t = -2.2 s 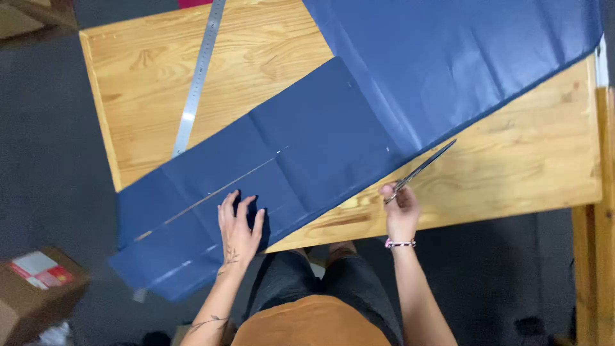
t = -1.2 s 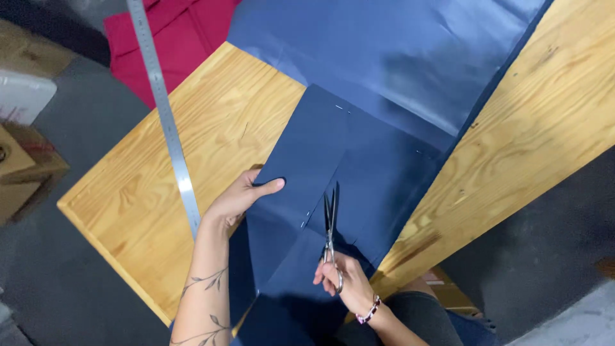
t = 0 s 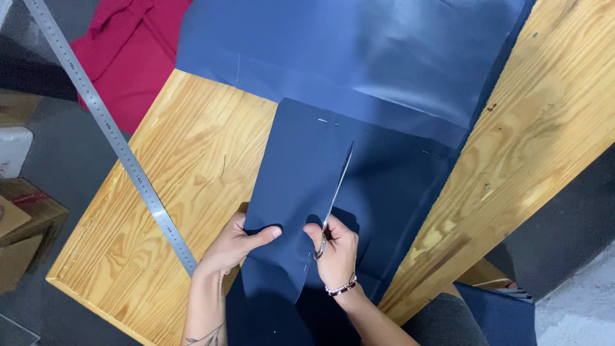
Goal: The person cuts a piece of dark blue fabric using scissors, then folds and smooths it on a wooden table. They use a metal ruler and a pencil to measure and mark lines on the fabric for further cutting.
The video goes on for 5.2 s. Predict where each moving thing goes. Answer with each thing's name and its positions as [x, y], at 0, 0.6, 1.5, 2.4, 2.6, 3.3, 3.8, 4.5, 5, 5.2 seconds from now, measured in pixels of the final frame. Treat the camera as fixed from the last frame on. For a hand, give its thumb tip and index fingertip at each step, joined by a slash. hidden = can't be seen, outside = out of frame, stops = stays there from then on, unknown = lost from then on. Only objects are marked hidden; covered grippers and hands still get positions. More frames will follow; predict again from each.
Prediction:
metal scissors: [332, 202] [334, 202] [339, 188] [339, 190] [339, 189] [339, 189] [339, 189] [354, 235] [382, 277] [373, 289]
dark blue fabric: [357, 125] [355, 127] [356, 127] [356, 127] [355, 126] [355, 126] [355, 124] [355, 118] [349, 118] [344, 115]
left hand: [278, 229]/[283, 226] [279, 231]/[284, 227] [282, 232]/[283, 226] [285, 230]/[287, 224] [285, 230]/[286, 223] [284, 230]/[286, 223] [285, 228]/[286, 220] [283, 219]/[283, 209] [325, 277]/[308, 256] [326, 286]/[308, 267]
right hand: [308, 226]/[315, 238] [306, 224]/[319, 239] [312, 210]/[328, 232] [312, 207]/[329, 232] [312, 206]/[328, 231] [313, 207]/[327, 233] [313, 205]/[326, 231] [338, 269]/[337, 281] [372, 301]/[369, 315] [366, 315]/[366, 338]

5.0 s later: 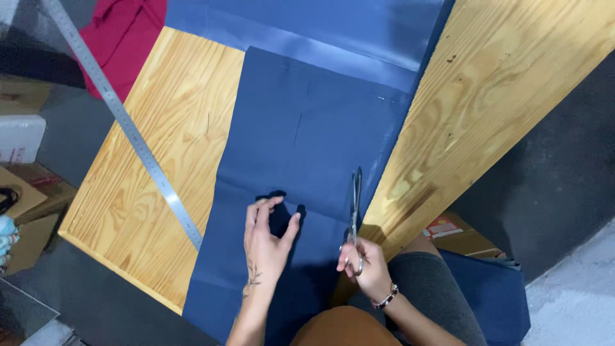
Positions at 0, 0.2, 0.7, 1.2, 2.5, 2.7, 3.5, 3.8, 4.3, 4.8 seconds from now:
metal scissors: [354, 223] [345, 233] [365, 191] [366, 165] [494, 22] [509, 24] [491, 78] stops
dark blue fabric: [327, 82] [323, 80] [321, 71] [319, 74] [326, 68] [325, 61] [327, 57] [325, 52] [324, 51] [331, 48]
left hand: [296, 215]/[282, 198] [299, 226]/[283, 211] [308, 230]/[277, 210] [300, 215]/[291, 221] [366, 211]/[361, 210] [347, 281]/[347, 290] [316, 325]/outside [306, 274]/[273, 302] [307, 268]/[271, 289] [305, 268]/[272, 289]
right hand: [344, 244]/[342, 257] [337, 255]/[338, 276] [365, 205]/[349, 228] [356, 183]/[353, 206] [516, 52]/[523, 44] [544, 37]/[536, 23] [389, 132]/[383, 133] [274, 262]/[257, 263] [238, 277]/[223, 279] [191, 119]/[198, 123]

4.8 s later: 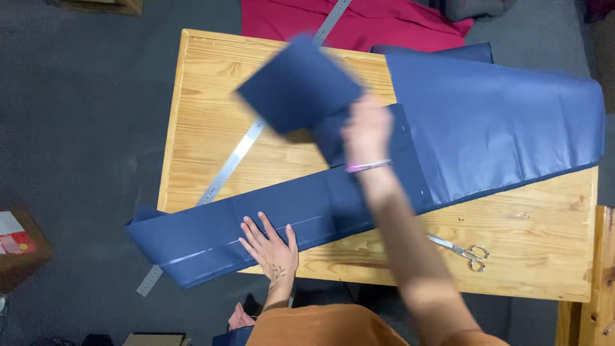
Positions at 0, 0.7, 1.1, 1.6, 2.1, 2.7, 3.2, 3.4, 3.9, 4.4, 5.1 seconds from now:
dark blue fabric: [413, 156] [379, 160] [374, 168] [379, 181] [384, 192] [435, 126] [426, 134] [394, 177] [399, 167] stops
left hand: [288, 227]/[260, 214] [293, 229]/[269, 213] [350, 173]/[336, 157] [426, 118]/[422, 107] [425, 120]/[422, 109] [411, 114]/[399, 102] [387, 130]/[378, 120] [367, 155]/[360, 147] [364, 162]/[358, 155] [365, 168]/[360, 163] [374, 175]/[369, 171]
right hand: [365, 102]/[368, 107] [593, 95]/[590, 107] [565, 104]/[571, 114] [575, 104]/[575, 116] [557, 144]/[563, 134] [401, 136]/[393, 141] [375, 150]/[371, 139] [423, 110]/[420, 108] [419, 114]/[409, 108] [418, 109]/[412, 99] [419, 118]/[413, 99]

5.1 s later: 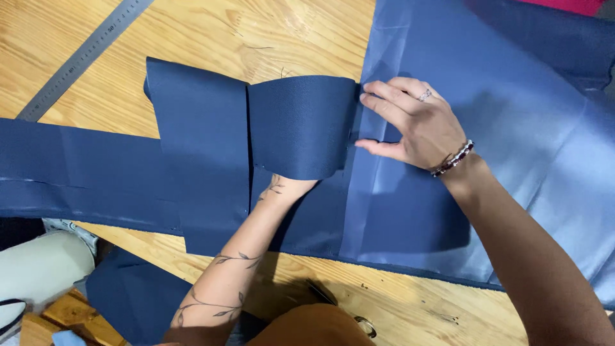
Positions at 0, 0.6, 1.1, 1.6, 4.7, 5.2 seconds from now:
left hand: [299, 171]/[297, 163] [314, 179]/[313, 173] [319, 180]/[317, 176] [319, 175]/[316, 172] [357, 158]/[372, 116] [354, 160]/[370, 114]
right hand: [360, 138]/[362, 100] [357, 170]/[364, 97] [355, 172]/[369, 102] [358, 180]/[381, 115] [561, 161]/[578, 141] [382, 135]/[412, 89]

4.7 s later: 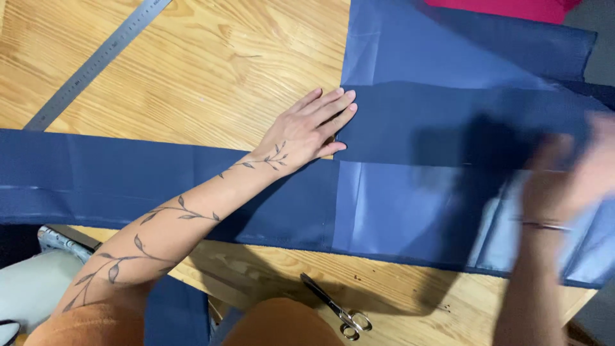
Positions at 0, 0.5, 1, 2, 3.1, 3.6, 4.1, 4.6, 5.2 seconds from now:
dark blue fabric: [342, 163] [343, 160] [343, 159] [343, 159] [343, 159] [347, 157] [348, 158] [352, 158] [374, 161]
left hand: [346, 144]/[357, 103] [344, 146]/[355, 102] [345, 149]/[357, 103] [349, 147]/[358, 102] [346, 147]/[358, 104] [348, 147]/[352, 108] [350, 146]/[354, 103] [352, 148]/[353, 94] [352, 156]/[364, 99]
right hand: [525, 132]/[537, 113] [367, 119]/[391, 77] [361, 124]/[372, 86] [465, 116]/[544, 90] [473, 122]/[558, 96] [490, 119]/[556, 105] [509, 123]/[546, 107] [490, 122]/[557, 104] [461, 131]/[557, 98]

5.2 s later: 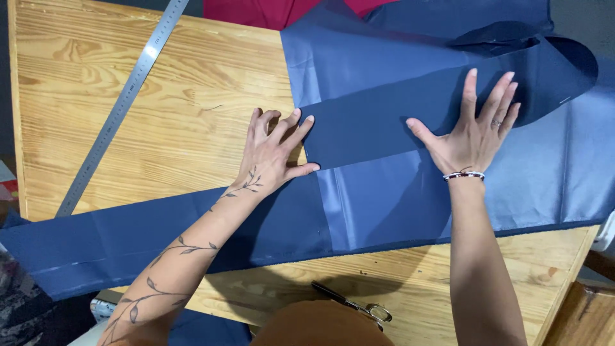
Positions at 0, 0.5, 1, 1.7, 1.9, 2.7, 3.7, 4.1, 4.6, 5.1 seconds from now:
dark blue fabric: [323, 171] [323, 171] [323, 171] [323, 171] [323, 171] [342, 159] [336, 161] stops
orange pencil: hidden hidden hidden hidden hidden hidden hidden hidden [531, 146] [514, 151]
left hand: [319, 169]/[312, 119] [359, 141]/[344, 102] [391, 144]/[377, 90] [454, 141]/[476, 97] [450, 137]/[480, 107] [447, 137]/[478, 104] [451, 149]/[477, 111] [453, 147]/[481, 114] [451, 174]/[487, 122] [449, 185]/[487, 124]
right hand: [406, 121]/[476, 70] [409, 120]/[480, 70] [409, 121]/[482, 68] [441, 139]/[480, 75] [475, 91]/[482, 62] [528, 16]/[519, 23] outside outside [472, 148]/[490, 147] [461, 145]/[462, 143]

